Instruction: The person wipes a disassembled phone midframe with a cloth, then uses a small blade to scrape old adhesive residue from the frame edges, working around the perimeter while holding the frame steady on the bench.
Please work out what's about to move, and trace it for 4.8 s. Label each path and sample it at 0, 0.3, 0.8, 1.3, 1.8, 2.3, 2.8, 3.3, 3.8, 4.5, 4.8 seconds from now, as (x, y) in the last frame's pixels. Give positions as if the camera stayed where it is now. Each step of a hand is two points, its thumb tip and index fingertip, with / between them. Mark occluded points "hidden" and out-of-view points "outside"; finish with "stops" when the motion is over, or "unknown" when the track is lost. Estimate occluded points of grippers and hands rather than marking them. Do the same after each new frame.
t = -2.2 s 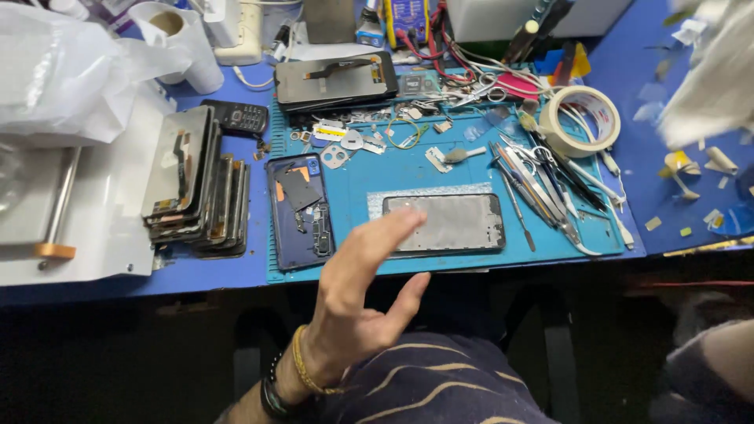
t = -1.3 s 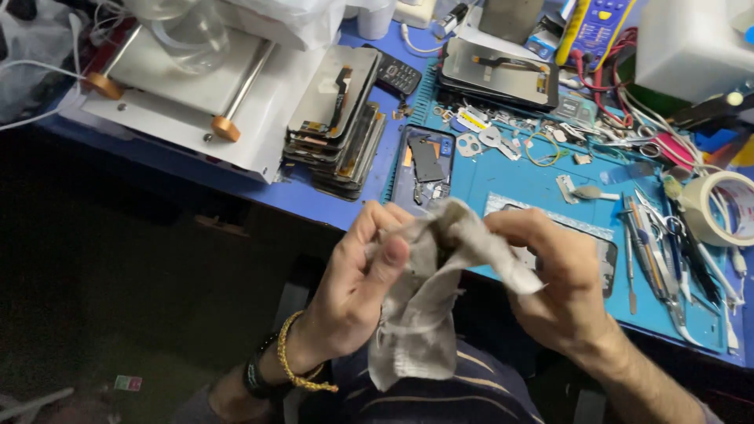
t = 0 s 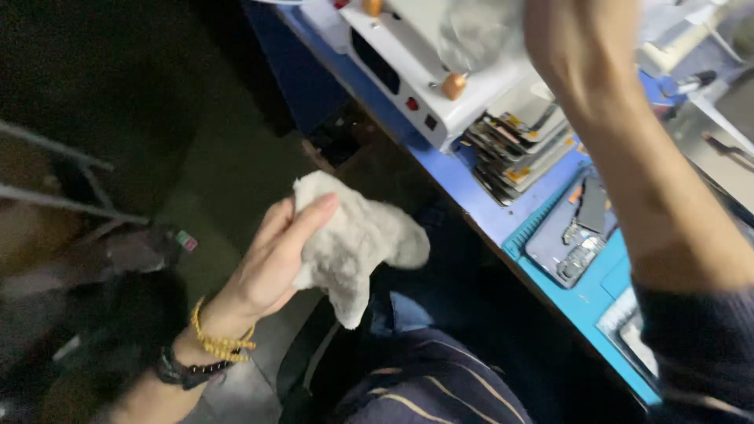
grey-white cleaning cloth: (353, 241) (348, 192) (343, 207) (365, 223) (394, 249) (569, 314) (751, 408) outside outside outside outside
clear spray bottle: (483, 33) (455, 291) (434, 274) (551, 78) hidden hidden hidden hidden hidden hidden hidden
black and silver phone midframe: (639, 344) (639, 344) (639, 344) (639, 344) (639, 344) (639, 344) (639, 344) (639, 344) (639, 344) (696, 373) (693, 370)
left hand: (327, 202)/(345, 209) (315, 161)/(314, 203) (300, 173)/(363, 180) (334, 195)/(348, 230) (371, 206)/(372, 258) (611, 268)/(591, 289) outside outside outside outside outside
right hand: (576, 83)/(533, 45) (433, 280)/(402, 216) (404, 266)/(392, 241) (585, 40)/(548, 71) (603, 52)/(572, 56) (610, 311)/(547, 255) outside/(718, 394) outside outside outside outside

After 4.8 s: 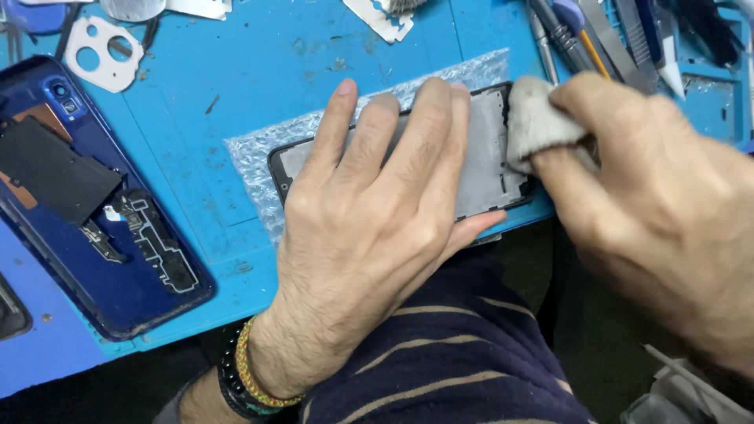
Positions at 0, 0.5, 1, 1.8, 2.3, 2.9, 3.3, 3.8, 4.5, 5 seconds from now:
grey-white cleaning cloth: (542, 121) (562, 220) (664, 197) (594, 179) (576, 120) (575, 120) (566, 96) (579, 119) (575, 117) (575, 80)
left hand: (491, 229)/(451, 94) (500, 234)/(464, 97) (485, 224)/(442, 89) (459, 217)/(421, 97) (460, 220)/(425, 95) (467, 220)/(433, 97) (471, 229)/(438, 99) (481, 222)/(445, 89) (488, 229)/(447, 87) (489, 228)/(452, 85)
right hand: (569, 190)/(541, 134) (587, 249)/(557, 204) (610, 231)/(600, 208) (535, 193)/(551, 187) (522, 130)/(537, 129) (525, 138)/(546, 135) (522, 123)/(553, 136) (527, 127)/(557, 138) (525, 120)/(558, 123) (526, 108)/(576, 123)

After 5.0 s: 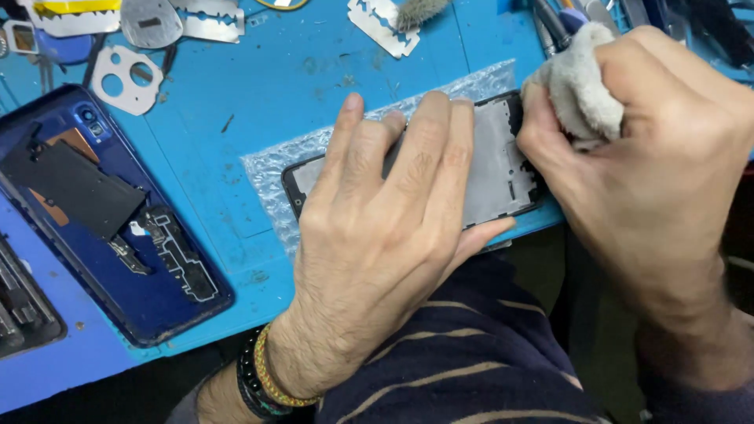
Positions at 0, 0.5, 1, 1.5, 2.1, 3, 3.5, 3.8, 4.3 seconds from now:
grey-white cleaning cloth: (583, 88) (599, 189) (592, 166) (573, 98) (540, 101) (705, 52) (607, 83) (524, 104) (406, 149)
black and silver phone midframe: (412, 179) (417, 187) (410, 189) (403, 181) (402, 199) (389, 203) (343, 226) (369, 226) (358, 221)
left hand: (501, 236)/(458, 102) (507, 238)/(460, 105) (496, 236)/(451, 109) (492, 242)/(447, 110) (483, 244)/(442, 124) (475, 254)/(422, 122) (464, 287)/(422, 185) (449, 254)/(445, 208) (433, 261)/(423, 208)
right hand: (535, 117)/(585, 131) (541, 172)/(578, 171) (539, 174)/(584, 182) (525, 127)/(570, 143) (543, 129)/(526, 86) (645, 93)/(634, 90) (562, 134)/(568, 105) (495, 137)/(488, 109) (450, 159)/(388, 134)

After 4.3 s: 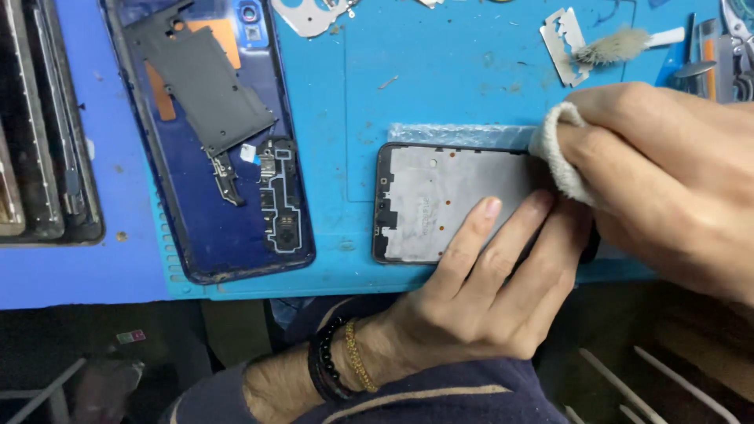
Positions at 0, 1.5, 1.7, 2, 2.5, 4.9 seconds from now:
grey-white cleaning cloth: (558, 151) hidden (664, 150) (572, 155) (518, 149) hidden
black and silver phone midframe: (485, 205) (488, 209) (495, 208) (490, 209) (500, 209) (601, 232)
bubble wrap sheet: (504, 188) (504, 188) (504, 188) (504, 188) (504, 188) (602, 215)
left hand: (563, 268)/(571, 214) (549, 257)/(570, 208) (559, 258)/(581, 207) (565, 270)/(576, 216) (565, 276)/(565, 231) (519, 300)/(599, 150)

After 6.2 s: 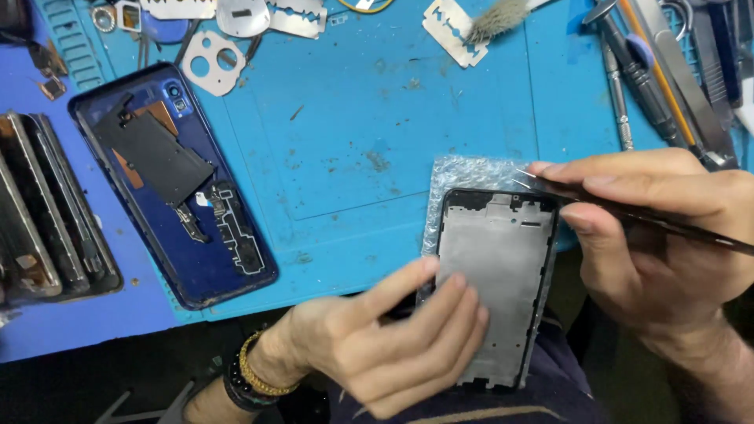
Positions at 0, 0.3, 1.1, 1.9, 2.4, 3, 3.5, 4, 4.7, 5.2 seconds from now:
black and silver phone midframe: (492, 289) (474, 293) (462, 289) (460, 284) (464, 286) (467, 287) (466, 292) (465, 297) (460, 294) (452, 296)
bubble wrap sheet: (489, 269) (479, 272) (476, 271) (476, 271) (476, 271) (476, 271) (476, 271) (476, 271) (476, 271) (465, 275)
black fine-tipped tweezers: (630, 210) (604, 214) (591, 212) (578, 201) (585, 204) (591, 204) (592, 205) (606, 216) (599, 208) (557, 211)
left hand: (457, 339)/(474, 312) (464, 295)/(490, 257) (457, 280)/(482, 245) (456, 281)/(480, 244) (454, 285)/(478, 244) (458, 286)/(485, 248) (458, 286)/(483, 248) (457, 284)/(482, 250) (455, 288)/(478, 249) (448, 294)/(470, 251)
right hand: (568, 201)/(593, 173) (562, 214)/(591, 186) (593, 213)/(600, 213) (581, 202)/(601, 200) (588, 199)/(604, 206) (595, 196)/(605, 220) (581, 202)/(601, 211) (584, 206)/(617, 213) (580, 204)/(610, 206) (529, 202)/(561, 211)

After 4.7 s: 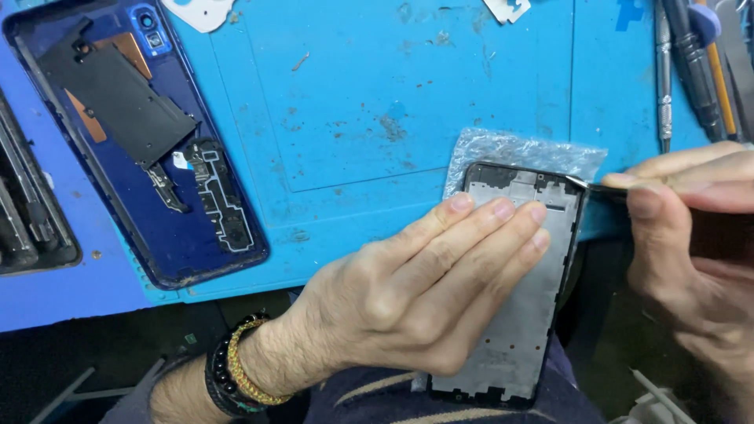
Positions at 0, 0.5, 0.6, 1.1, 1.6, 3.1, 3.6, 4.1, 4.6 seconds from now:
black and silver phone midframe: (508, 285) (500, 287) (501, 291) (495, 290) (494, 289) (485, 296) stops
bubble wrap sheet: (511, 261) (506, 264) (508, 264) (501, 266) (498, 265) (487, 272) stops
black fine-tipped tweezers: (657, 198) (621, 196) (627, 194) (625, 200) (625, 220) (594, 200) (590, 187) (595, 189) (576, 192)
left hand: (500, 278)/(535, 233) (495, 285)/(528, 234) (497, 288)/(527, 236) (499, 291)/(520, 235) (497, 290)/(517, 231) (497, 292)/(506, 236) (489, 297)/(503, 234) stops
right hand: (634, 192)/(671, 196) (585, 184)/(627, 197) (597, 182)/(631, 191) (602, 189)/(635, 191) (594, 208)/(631, 214) (564, 184)/(602, 178) (568, 176)/(582, 172) (575, 180)/(585, 187) (546, 178)/(574, 198)

